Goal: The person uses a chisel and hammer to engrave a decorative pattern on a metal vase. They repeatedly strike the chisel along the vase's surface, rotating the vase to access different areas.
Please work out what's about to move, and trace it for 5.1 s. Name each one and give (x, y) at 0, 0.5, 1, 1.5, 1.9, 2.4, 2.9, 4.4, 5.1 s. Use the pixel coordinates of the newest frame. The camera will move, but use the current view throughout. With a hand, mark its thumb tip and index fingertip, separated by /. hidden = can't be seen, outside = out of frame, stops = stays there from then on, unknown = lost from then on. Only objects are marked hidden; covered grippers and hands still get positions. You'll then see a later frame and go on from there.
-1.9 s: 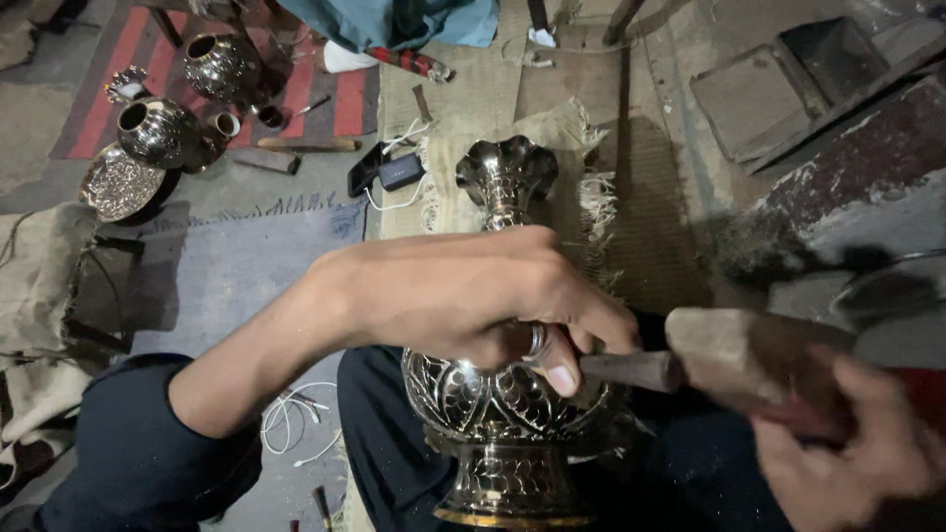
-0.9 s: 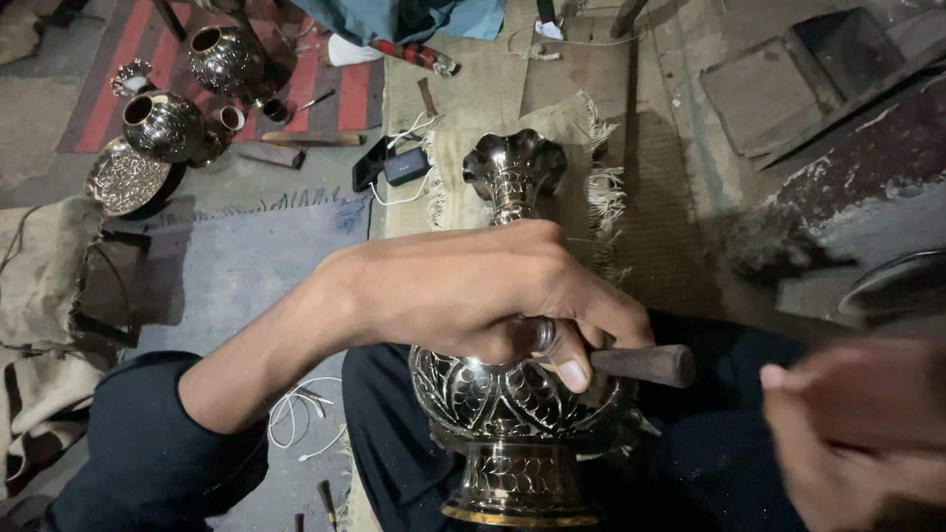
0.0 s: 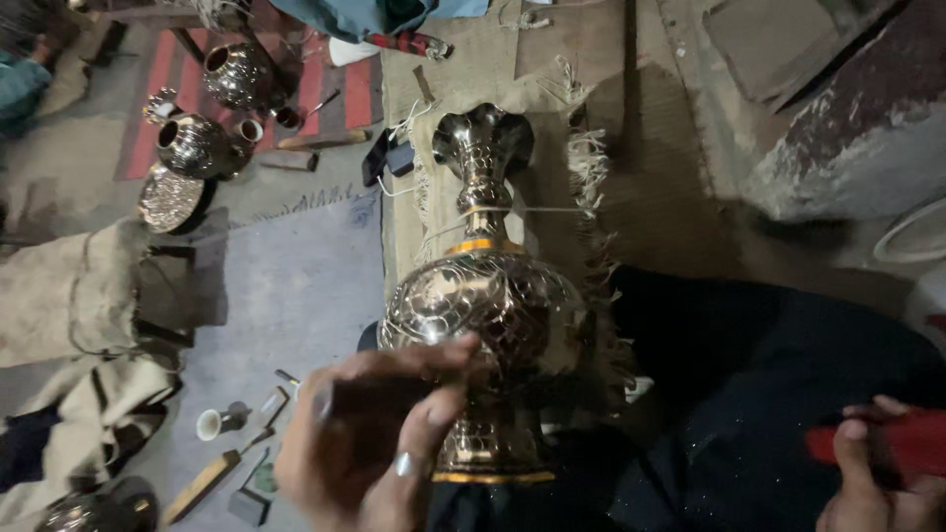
metal engraving chisel: (377, 393) (474, 285) (493, 285) (510, 287) (514, 282) (519, 274) (526, 269) (555, 261) (568, 261)
wooden mallet with red tape: (894, 443) (856, 329) (770, 195) (678, 157) (678, 172) (625, 196) (640, 181) (692, 169) (768, 125)
left hand: (438, 396)/(394, 360) (516, 307)/(492, 296) (490, 309)/(497, 265) (502, 308)/(512, 273) (507, 304)/(515, 271) (502, 306)/(519, 264) (498, 313)/(525, 265) (506, 320)/(545, 266) (516, 335)/(561, 261)
right hand: (846, 419)/(888, 415) (783, 355)/(814, 360) (806, 207)/(869, 131) (729, 204)/(746, 115) (721, 208)/(731, 130) (736, 202)/(706, 155) (731, 200)/(728, 135) (719, 211)/(716, 160) (708, 190)/(742, 163)

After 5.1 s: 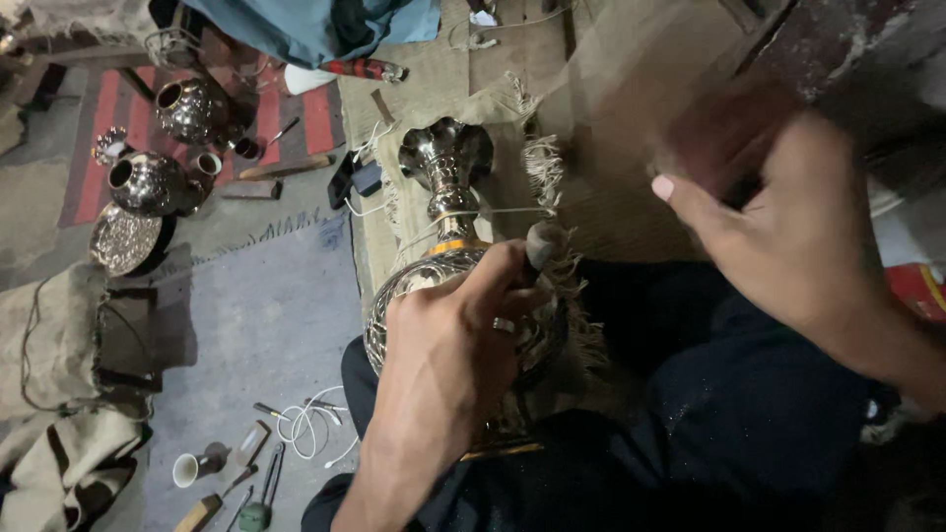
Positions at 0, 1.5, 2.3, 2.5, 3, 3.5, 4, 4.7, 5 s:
metal engraving chisel: (537, 256) (544, 254) (542, 256) (540, 256) (541, 261) (547, 264) stops
wooden mallet with red tape: (695, 118) (718, 90) (715, 115) (684, 137) (619, 183) (717, 98) (616, 200) (741, 105) (740, 113)
right hand: (652, 180)/(678, 153) (659, 188)/(665, 172) (676, 195)/(683, 187) (667, 202)/(672, 183) (671, 207)/(668, 151) (671, 204)/(656, 159) (681, 199)/(677, 169) (674, 189)/(698, 178) (682, 198)/(690, 188)

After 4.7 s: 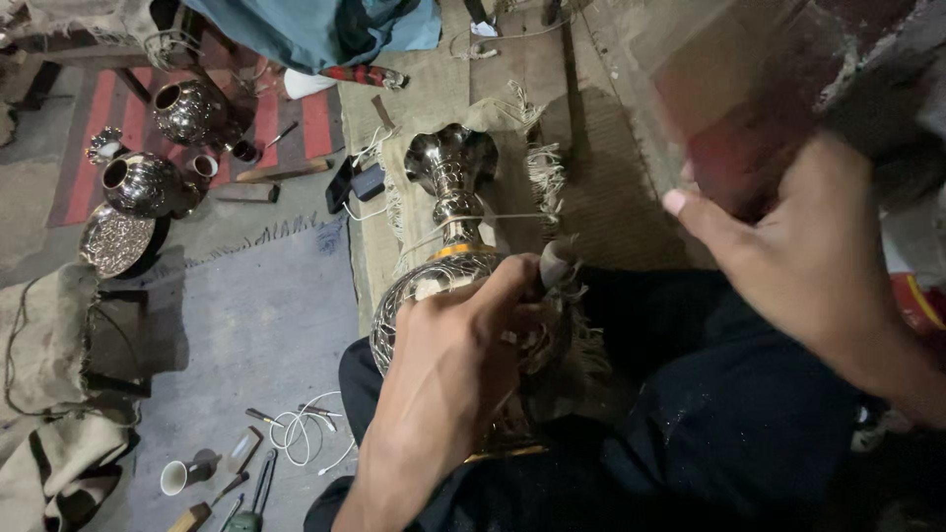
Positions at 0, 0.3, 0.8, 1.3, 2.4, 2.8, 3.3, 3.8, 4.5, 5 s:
metal engraving chisel: (548, 275) (552, 275) (544, 278) (547, 278) (550, 279) (551, 282) (554, 283) (554, 293) stops
wooden mallet with red tape: (739, 118) (738, 126) (621, 217) (638, 207) (753, 124) (672, 204) (780, 125) (641, 233) (793, 128) (661, 218)
left hand: (495, 349)/(538, 268) (493, 347)/(538, 268) (496, 358)/(535, 278) (492, 352)/(534, 282) (490, 356)/(534, 278) (491, 356)/(536, 284) (491, 357)/(539, 276) (488, 365)/(539, 284) (490, 371)/(537, 285) (491, 377)/(539, 272)
right hand: (674, 199)/(697, 189) (682, 207)/(690, 198) (706, 224)/(686, 182) (695, 217)/(682, 168) (682, 215)/(715, 214) (696, 213)/(703, 167) (686, 215)/(710, 193) (702, 231)/(698, 194) (695, 224)/(721, 221) (706, 232)/(705, 181)

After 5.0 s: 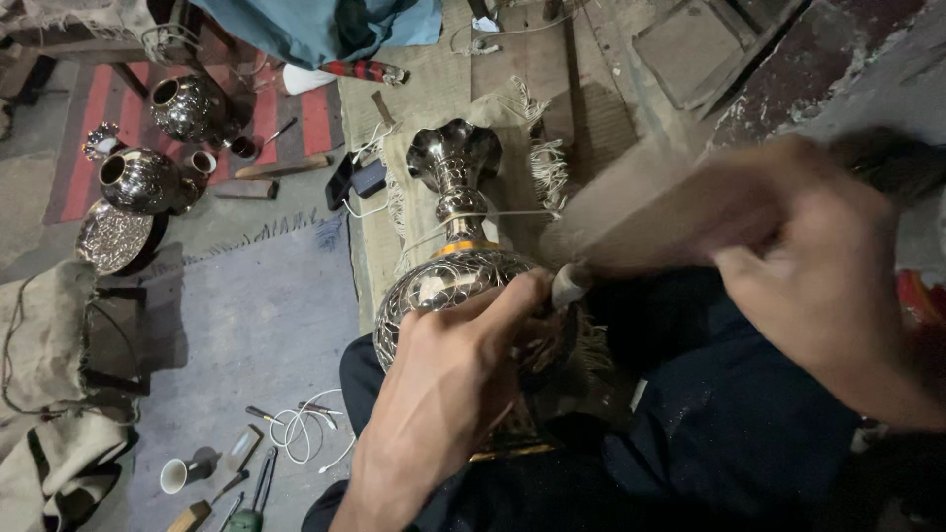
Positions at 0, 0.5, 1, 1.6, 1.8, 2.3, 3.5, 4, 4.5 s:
metal engraving chisel: (563, 290) (559, 296) (561, 293) (575, 299) (582, 307) (574, 329) (549, 292) (554, 298) (547, 304)
wooden mallet with red tape: (665, 214) (675, 236) (769, 169) (813, 165) (813, 230) (841, 363) (766, 223) (757, 224) (745, 229)
left hand: (494, 375)/(543, 269) (495, 385)/(539, 284) (495, 368)/(541, 283) (509, 363)/(556, 288) (528, 367)/(564, 290) (510, 374)/(558, 292) (481, 359)/(535, 269) (487, 362)/(537, 277) (485, 360)/(531, 285)
right hand: (711, 228)/(711, 178) (709, 223)/(721, 177) (697, 201)/(715, 176) (706, 255)/(729, 225) (733, 278)/(756, 243) (767, 353)/(805, 347) (762, 291)/(806, 230) (751, 291)/(789, 256) (758, 279)/(800, 214)

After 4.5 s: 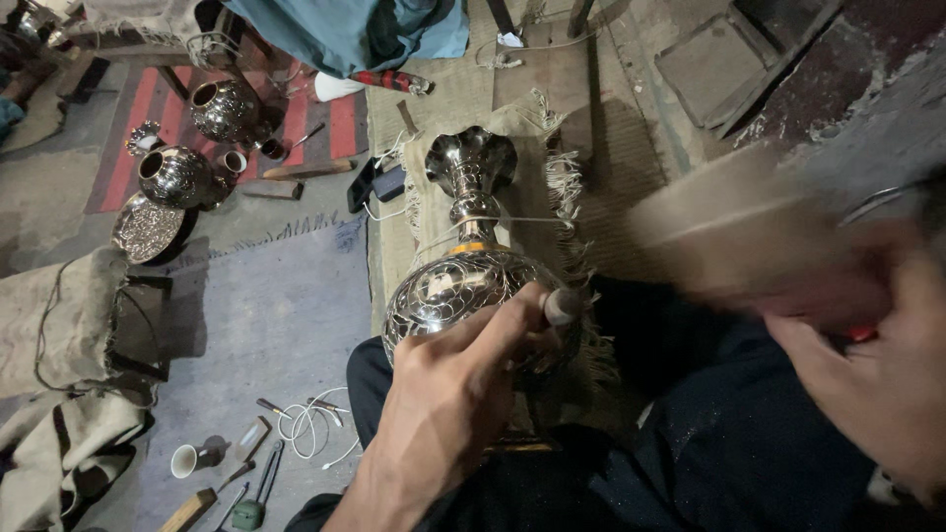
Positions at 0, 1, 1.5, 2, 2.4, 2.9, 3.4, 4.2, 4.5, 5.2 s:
metal engraving chisel: (554, 310) (554, 324) (554, 330) (538, 354) (550, 346) (237, 372) (344, 340) (424, 358) (471, 366) hidden
wooden mallet with red tape: (761, 248) (678, 302) (824, 259) (666, 321) (688, 319) (910, 334) (888, 453) (817, 380) (746, 281) (614, 297)
engraved metal vase with fluted rim: (479, 293) (479, 293) (479, 293) (479, 293) (479, 293) (479, 293) (481, 300) (477, 305) (460, 285) (460, 285)
left hand: (489, 363)/(539, 291) (485, 380)/(532, 302) (477, 368)/(533, 314) (490, 386)/(528, 324) (493, 378)/(533, 330) (305, 338)/(301, 310) (394, 335)/(368, 317) (486, 344)/(453, 330) (490, 344)/(477, 329) (488, 363)/(459, 328)
right hand: (773, 299)/(818, 235) (745, 307)/(770, 260) (756, 312)/(773, 301) (749, 328)/(767, 288) (760, 351)/(786, 289) (794, 338)/(825, 335) (808, 399)/(822, 393) (753, 409)/(779, 407) (774, 320)/(800, 291) (719, 242)/(711, 160)

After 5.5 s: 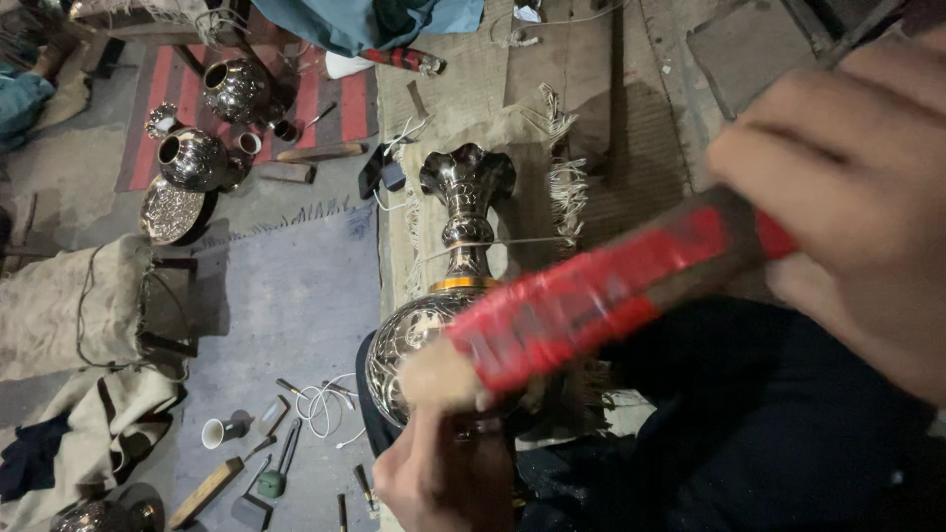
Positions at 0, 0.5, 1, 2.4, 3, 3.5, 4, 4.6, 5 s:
wooden mallet with red tape: (591, 299) (589, 320) (601, 336) (581, 319) (574, 311) (590, 300) (590, 314) (589, 287) (603, 307)
left hand: (484, 386)/(465, 357) (489, 392)/(465, 376) (489, 385)/(468, 373) (488, 381)/(464, 360) (490, 384)/(468, 369) (480, 390)/(467, 367) (488, 386)/(478, 365) (485, 383)/(475, 374) (491, 382)/(464, 364)
right hand: (744, 253)/(732, 172) (717, 258)/(720, 192) (731, 268)/(740, 213) (720, 242)/(747, 212) (719, 246)/(733, 223) (745, 262)/(736, 199) (728, 254)/(736, 201) (764, 264)/(750, 192) (730, 258)/(746, 213)

